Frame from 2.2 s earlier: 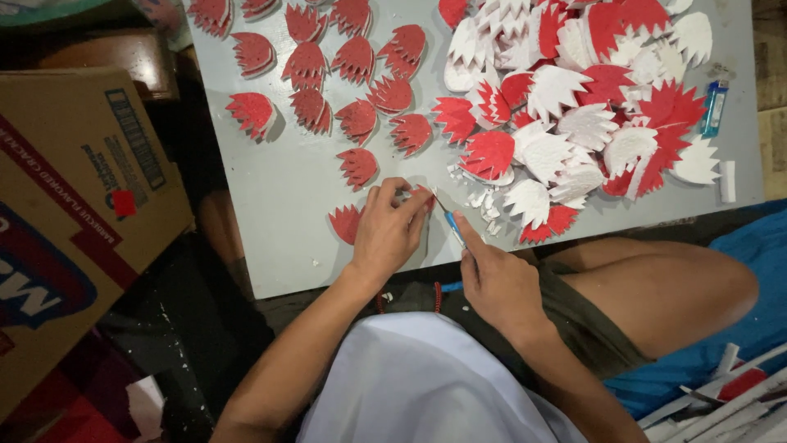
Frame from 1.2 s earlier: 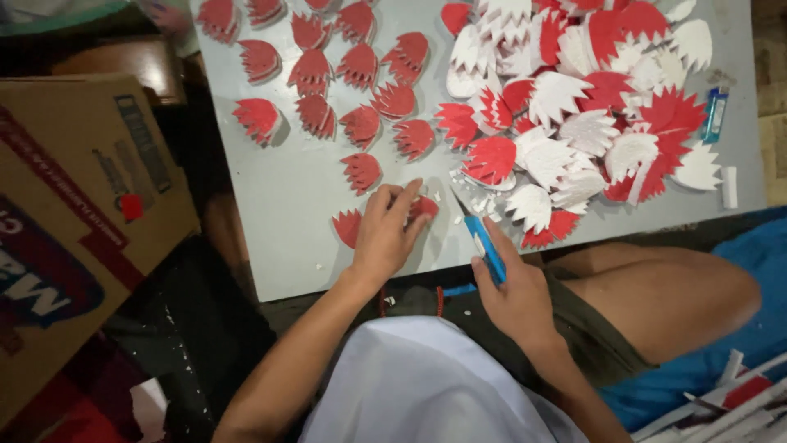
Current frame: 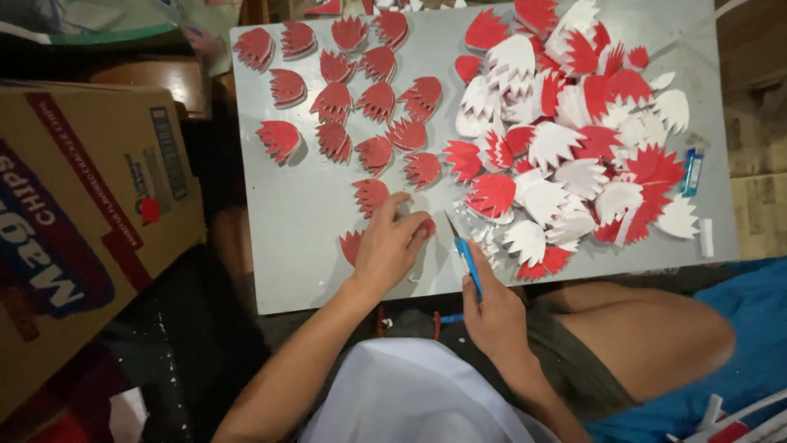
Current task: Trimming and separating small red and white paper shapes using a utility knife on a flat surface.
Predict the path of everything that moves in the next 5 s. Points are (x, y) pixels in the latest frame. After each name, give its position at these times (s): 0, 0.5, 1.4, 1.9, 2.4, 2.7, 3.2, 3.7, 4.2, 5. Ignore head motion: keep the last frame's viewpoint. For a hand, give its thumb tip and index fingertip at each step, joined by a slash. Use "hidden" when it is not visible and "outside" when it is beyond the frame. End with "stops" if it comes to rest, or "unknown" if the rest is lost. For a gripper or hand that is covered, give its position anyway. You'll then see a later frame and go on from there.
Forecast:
blue utility knife: (467, 260) (466, 253) (470, 249) (471, 284) (489, 241) (474, 210) (449, 210) (447, 221) (419, 236) (435, 252)
red jagged paper petal: (422, 229) (427, 225) (431, 225) (431, 227) (433, 231) (431, 238) (409, 233) (410, 247) (372, 230) (448, 217)
left hand: (424, 232)/(427, 220) (427, 231)/(435, 229) (430, 230)/(441, 228) (429, 233)/(438, 218) (438, 238)/(438, 223) (445, 248)/(438, 222) (414, 240)/(408, 216) (416, 253)/(415, 233) (379, 233)/(374, 192) (340, 238)/(325, 216)
right hand: (466, 279)/(468, 239) (463, 286)/(462, 249) (462, 285)/(461, 246) (466, 328)/(472, 280) (464, 262)/(477, 246) (450, 234)/(465, 225) (437, 229)/(450, 221) (428, 240)/(443, 229) (425, 238)/(434, 237) (453, 221)/(451, 214)

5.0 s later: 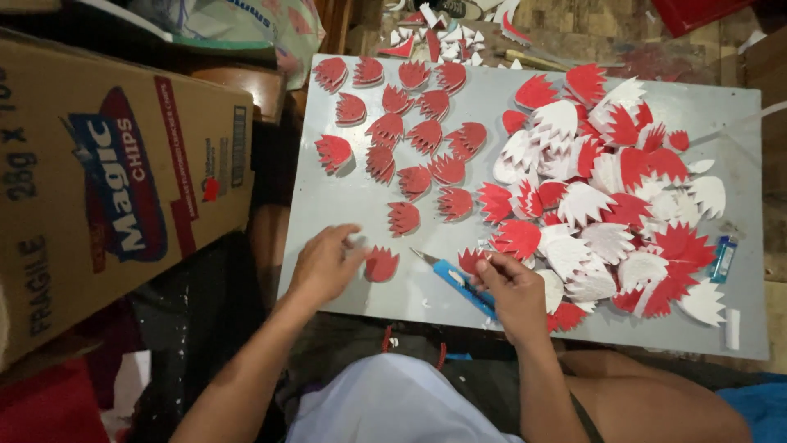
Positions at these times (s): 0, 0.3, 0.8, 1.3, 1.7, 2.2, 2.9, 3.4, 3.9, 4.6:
blue utility knife: (462, 284) (491, 288) stops
red jagged paper petal: (475, 262) (465, 264) (499, 224) (518, 217) (520, 216) (518, 208) (467, 234) (469, 239) (467, 238) (462, 237)
red jagged paper petal: (381, 265) (386, 267) (495, 214) (515, 208) (517, 208) (518, 202) (467, 229) (468, 233) (466, 234) (461, 231)
left hand: (372, 258)/(363, 236) (389, 275)/(372, 255) (479, 219)/(476, 203) (510, 220)/(499, 192) (515, 217)/(506, 191) (512, 212)/(500, 186) (469, 247)/(444, 217) (466, 250)/(451, 221) (462, 248)/(451, 220) (458, 246)/(446, 220)
right hand: (479, 267)/(478, 260) (469, 271)/(476, 254) (507, 235)/(513, 227) (527, 227)/(534, 221) (529, 226)/(537, 221) (516, 235)/(526, 226) (470, 253)/(488, 225) (461, 263)/(491, 232) (460, 263)/(490, 232) (458, 261)/(484, 232)

